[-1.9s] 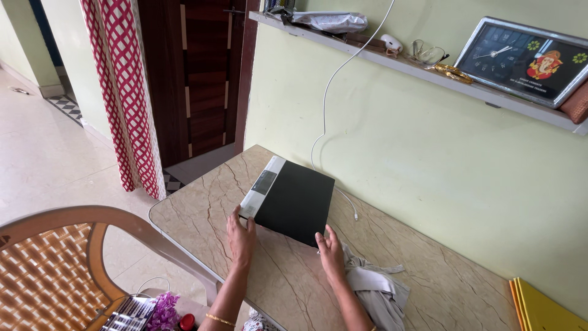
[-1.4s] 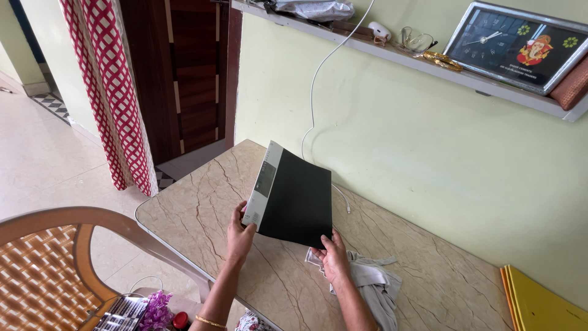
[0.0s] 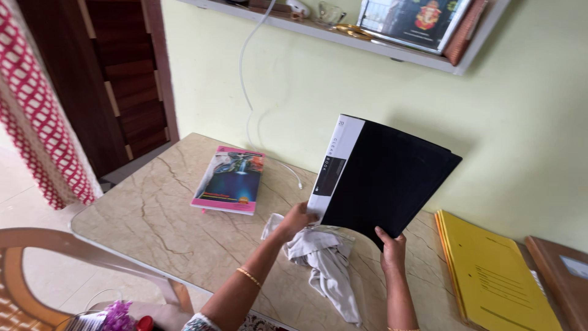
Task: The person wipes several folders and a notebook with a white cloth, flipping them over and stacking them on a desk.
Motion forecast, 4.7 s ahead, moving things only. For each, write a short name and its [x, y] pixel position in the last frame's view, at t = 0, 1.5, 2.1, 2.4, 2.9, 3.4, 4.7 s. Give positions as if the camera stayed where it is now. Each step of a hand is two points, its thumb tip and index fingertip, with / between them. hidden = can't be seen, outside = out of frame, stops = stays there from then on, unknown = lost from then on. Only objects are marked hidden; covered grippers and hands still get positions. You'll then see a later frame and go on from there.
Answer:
black folder with white spine: [379, 179] [407, 198] [468, 214] [494, 261] [502, 275] [495, 271] [490, 267]
left hand: [318, 219]/[321, 208] [360, 228]/[366, 213] [424, 242]/[421, 226] [467, 290]/[461, 274] [463, 307]/[454, 279] [460, 306]/[451, 277] [461, 306]/[458, 287]
right hand: [377, 228]/[381, 221] [442, 247]/[447, 236] [490, 266]/[494, 257] [524, 307]/[538, 304] [538, 325]/[554, 327] [524, 318]/outside [510, 319]/outside

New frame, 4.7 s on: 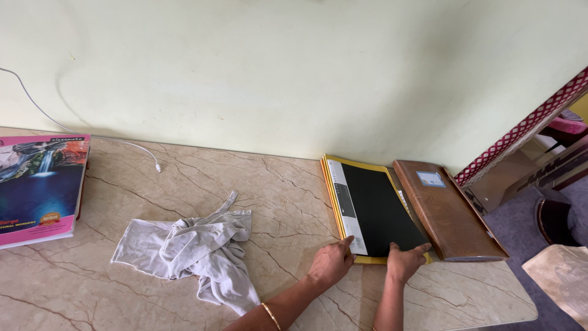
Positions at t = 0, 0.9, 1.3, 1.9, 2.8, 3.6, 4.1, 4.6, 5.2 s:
black folder with white spine: [373, 208] [374, 208] [376, 208] [377, 211] [374, 212] [352, 203] stops
left hand: [352, 256]/[349, 236] [350, 257]/[350, 237] [351, 264]/[349, 236] [349, 267]/[346, 242] [354, 265]/[351, 240] [346, 256]/[353, 239] [324, 314]/[335, 301] outside/[262, 322] outside
right hand: [392, 245]/[431, 248] [366, 227]/[378, 225] [352, 225]/[355, 217] [344, 193]/[353, 188] [341, 207]/[349, 199] [340, 191]/[338, 183] [265, 234]/[260, 226] [161, 212]/[155, 206] [97, 225]/[101, 214]

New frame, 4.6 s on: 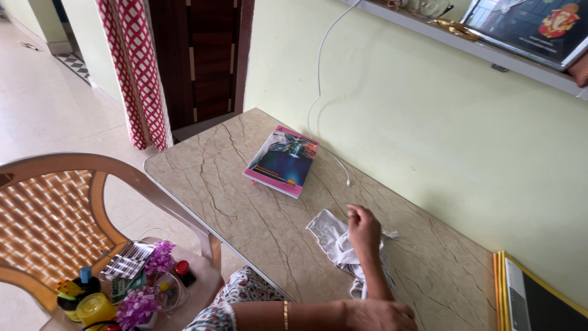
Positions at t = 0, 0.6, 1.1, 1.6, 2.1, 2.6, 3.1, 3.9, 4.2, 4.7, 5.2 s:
pink notebook with waterfall cover: [284, 161] [288, 162] [287, 161] [297, 165] [313, 161] [326, 156] [393, 191] [492, 251] [541, 281] [563, 310] outside
left hand: outside [254, 170]/[243, 159] [253, 175]/[250, 160] [261, 184]/[265, 164] [271, 193]/[278, 168] [286, 198]/[294, 170] [342, 231]/[357, 208] [443, 285]/[448, 266] [485, 314]/[493, 291] outside/[516, 311] outside/[512, 323]
right hand: [352, 212]/[349, 207] [305, 198]/[306, 193] [312, 192]/[308, 190] [308, 205]/[313, 192] [311, 202]/[324, 183] [324, 199]/[336, 181] [384, 241]/[399, 222] [485, 307]/[505, 291] outside/[568, 328] outside outside

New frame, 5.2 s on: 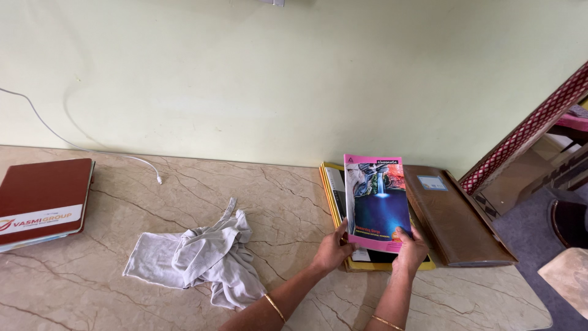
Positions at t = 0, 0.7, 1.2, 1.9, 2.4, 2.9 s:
left hand: [356, 246]/[344, 218] [355, 248]/[344, 225] [353, 251]/[340, 225] [354, 252]/[342, 225] [353, 253]/[352, 230] [353, 251]/[352, 232]
right hand: [397, 228]/[407, 220] [394, 229]/[403, 222] [403, 228]/[429, 229] [398, 234]/[408, 229] stops

